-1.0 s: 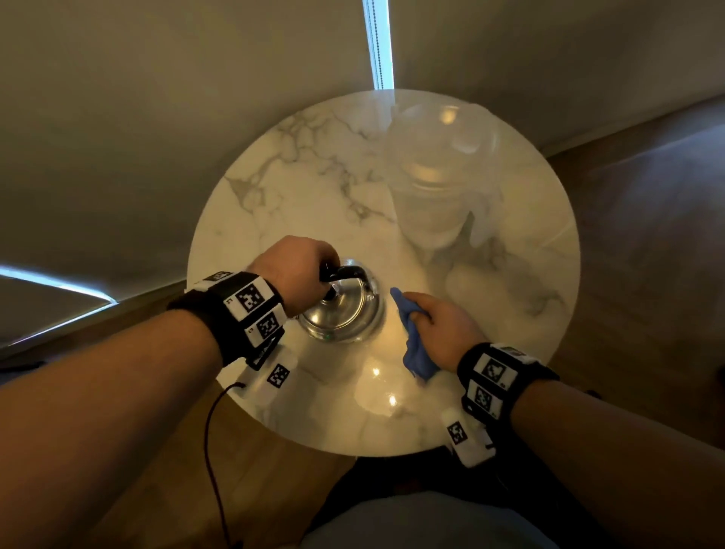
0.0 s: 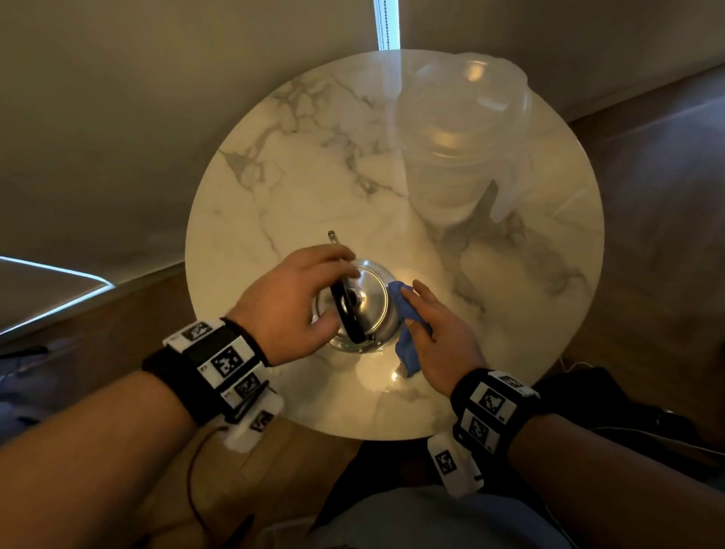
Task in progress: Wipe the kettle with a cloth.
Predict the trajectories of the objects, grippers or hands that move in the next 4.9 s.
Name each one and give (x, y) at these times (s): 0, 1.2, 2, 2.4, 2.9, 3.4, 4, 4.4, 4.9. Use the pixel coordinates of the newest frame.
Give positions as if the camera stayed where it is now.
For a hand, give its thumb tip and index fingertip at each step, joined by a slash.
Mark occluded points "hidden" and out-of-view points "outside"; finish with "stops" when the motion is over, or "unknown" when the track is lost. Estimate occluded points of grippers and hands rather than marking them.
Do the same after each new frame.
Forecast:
silver kettle with black handle: (361, 303) (360, 303) (361, 304) (361, 304) (359, 306) (356, 305) (361, 306) (350, 281) (328, 210)
blue cloth: (404, 329) (403, 293) (395, 351) (387, 378) (401, 335) (380, 277) (443, 349) (433, 325) (402, 298)
left hand: (341, 307)/(358, 271) (352, 290)/(350, 291) (351, 295)/(345, 303) (347, 294)/(345, 305) (347, 295)/(346, 303) (352, 294)/(345, 295) (331, 299)/(353, 294) (331, 256)/(335, 246) (312, 170)/(310, 169)
right hand: (412, 318)/(402, 285) (384, 263)/(362, 254) (399, 356)/(381, 334) (397, 367)/(385, 339) (410, 300)/(398, 281) (389, 284)/(370, 263) (436, 308)/(429, 329) (421, 290)/(425, 311) (399, 258)/(396, 266)

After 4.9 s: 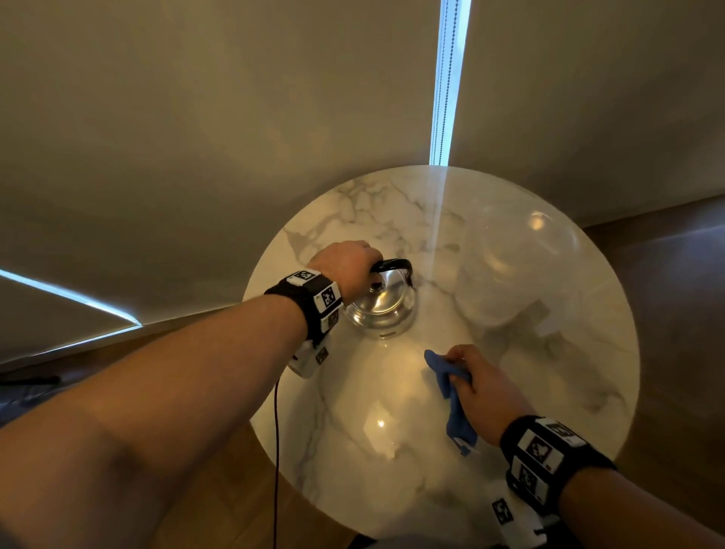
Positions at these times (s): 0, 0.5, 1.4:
blue cloth: (453, 402) (447, 394) (575, 400)
left hand: (381, 272)/(377, 269) (449, 375)/(448, 326) (540, 386)/(534, 361)
right hand: (452, 362)/(448, 369) (450, 369)/(438, 365) (608, 421)/(608, 383)

